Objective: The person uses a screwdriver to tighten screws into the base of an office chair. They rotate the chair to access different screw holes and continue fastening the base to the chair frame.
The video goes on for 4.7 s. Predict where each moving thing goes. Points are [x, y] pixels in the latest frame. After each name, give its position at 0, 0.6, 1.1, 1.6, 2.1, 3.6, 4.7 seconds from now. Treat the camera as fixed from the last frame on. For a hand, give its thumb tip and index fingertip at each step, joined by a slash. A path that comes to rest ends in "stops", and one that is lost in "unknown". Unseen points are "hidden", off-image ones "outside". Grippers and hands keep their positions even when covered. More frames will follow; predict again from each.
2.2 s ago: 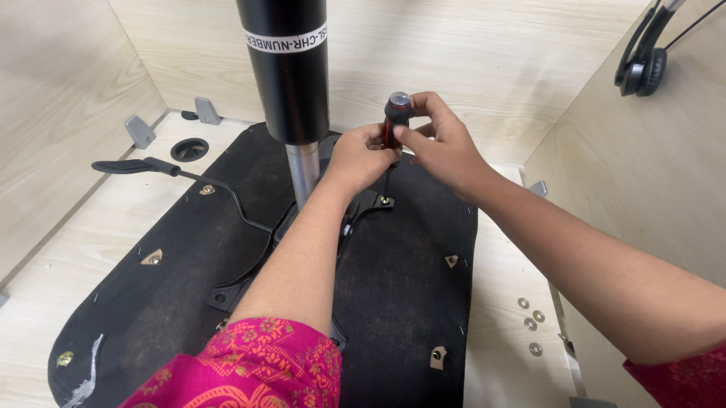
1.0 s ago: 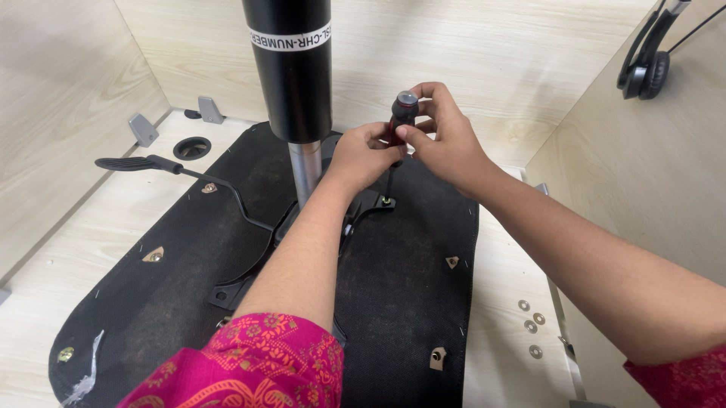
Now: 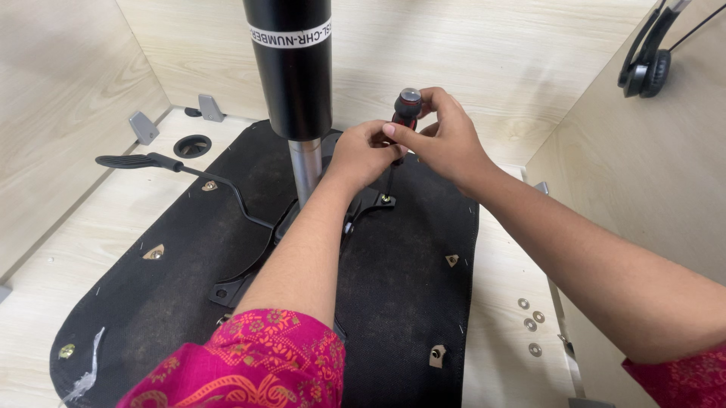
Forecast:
black and red screwdriver: [403, 122] [405, 122] [402, 127] [399, 128] [401, 131] [408, 130] [413, 134]
left hand: [403, 150]/[402, 136] [407, 149]/[399, 135] [406, 152]/[402, 129] [407, 158]/[401, 131] [408, 162]/[402, 137] stops
right hand: [391, 130]/[412, 108] [393, 129]/[409, 107] [387, 138]/[401, 109] [387, 139]/[403, 110] [379, 143]/[391, 128] [391, 137]/[411, 117] [388, 142]/[404, 121]

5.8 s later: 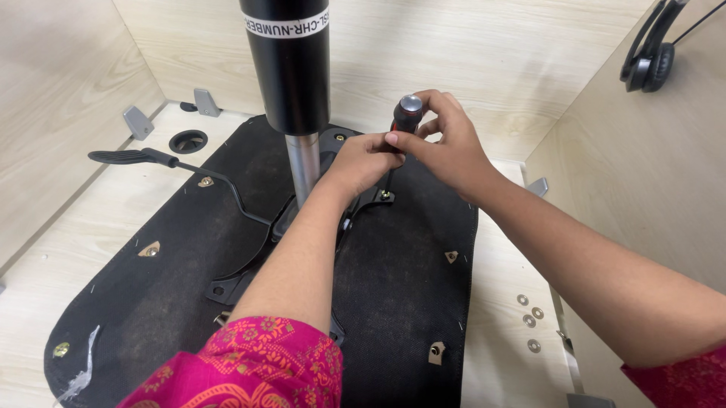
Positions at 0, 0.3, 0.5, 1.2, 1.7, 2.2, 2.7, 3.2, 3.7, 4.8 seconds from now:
black and red screwdriver: [403, 127] [404, 122] [399, 126] [401, 120] [412, 116] [408, 116] [410, 114] [412, 114] [414, 113] [410, 128]
left hand: [402, 158]/[408, 152] [407, 153]/[404, 135] [399, 150]/[401, 124] [412, 146]/[401, 124] [413, 144]/[406, 122] [411, 132]/[414, 110] [413, 142]/[412, 121] [415, 139]/[404, 115] [405, 140]/[406, 124] [406, 151]/[409, 122]
right hand: [387, 140]/[401, 112] [397, 133]/[412, 95] [406, 125]/[410, 98] [398, 127]/[415, 97] [395, 126]/[411, 96] [406, 120]/[412, 94] [401, 122]/[419, 91] [402, 124]/[406, 92] [405, 120]/[424, 89] [418, 129]/[411, 100]

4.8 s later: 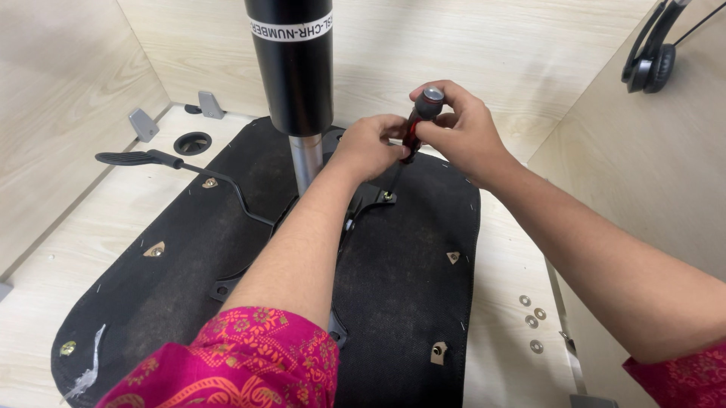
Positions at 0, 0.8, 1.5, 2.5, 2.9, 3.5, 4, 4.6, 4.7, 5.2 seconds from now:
left hand: [410, 151]/[413, 123] [408, 154]/[403, 124] [407, 159]/[409, 127] [424, 162]/[408, 146] [420, 158]/[411, 139] [420, 149]/[412, 127] [414, 150]/[404, 112] [419, 160]/[410, 133] [412, 160]/[408, 141] [423, 165]/[408, 141]
right hand: [421, 130]/[415, 101] [424, 130]/[418, 92] [419, 135]/[417, 96] [405, 131]/[415, 105] [399, 133]/[416, 95] [401, 130]/[418, 97] [409, 135]/[416, 98] [410, 137]/[405, 115] [413, 139]/[408, 111] [400, 142]/[401, 114]

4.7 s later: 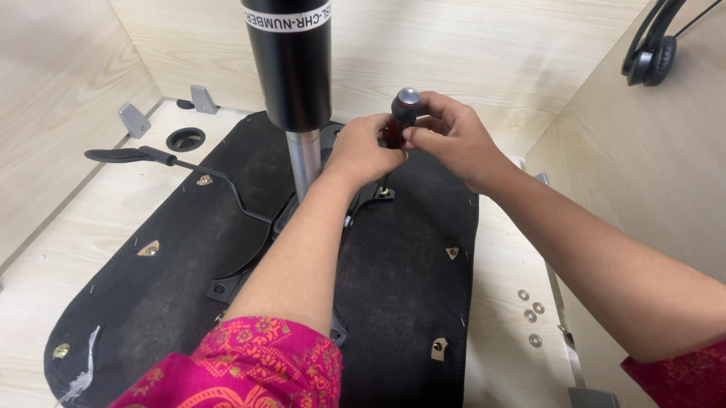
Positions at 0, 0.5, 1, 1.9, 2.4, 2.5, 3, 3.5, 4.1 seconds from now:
black and red screwdriver: [398, 128] [399, 124] [405, 125] [409, 121] [411, 121] [411, 121] [417, 120] stops
left hand: [407, 155]/[403, 137] [418, 160]/[402, 136] [418, 162]/[402, 132] [400, 152]/[403, 119] [410, 154]/[404, 136] [407, 156]/[403, 127] [406, 158]/[404, 136] [412, 157]/[404, 139] [410, 160]/[408, 133]
right hand: [408, 134]/[402, 106] [394, 137]/[395, 109] [388, 143]/[389, 110] [407, 133]/[413, 86] [400, 133]/[403, 94] [406, 134]/[407, 91] [400, 131]/[410, 100] [410, 125]/[421, 94] [406, 128]/[428, 89]

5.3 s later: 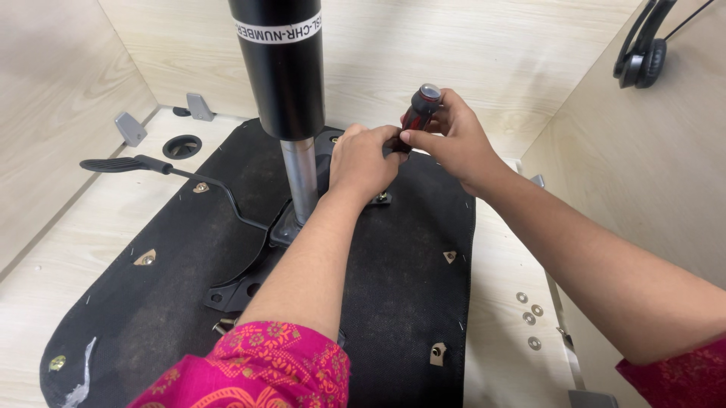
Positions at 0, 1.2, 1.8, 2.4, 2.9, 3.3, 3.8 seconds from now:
black and red screwdriver: [413, 122] [405, 125] [404, 124] [395, 125] [411, 132] [445, 135] [473, 172]
left hand: [403, 156]/[402, 139] [398, 148]/[395, 135] [397, 143]/[394, 127] [409, 149]/[398, 133] [418, 165]/[400, 143] [400, 197]/[391, 170] [386, 201]/[395, 163]
right hand: [400, 135]/[412, 105] [405, 131]/[409, 98] [404, 131]/[409, 101] [393, 131]/[395, 109] [405, 153]/[400, 123] [450, 141]/[451, 115] [493, 166]/[492, 169]

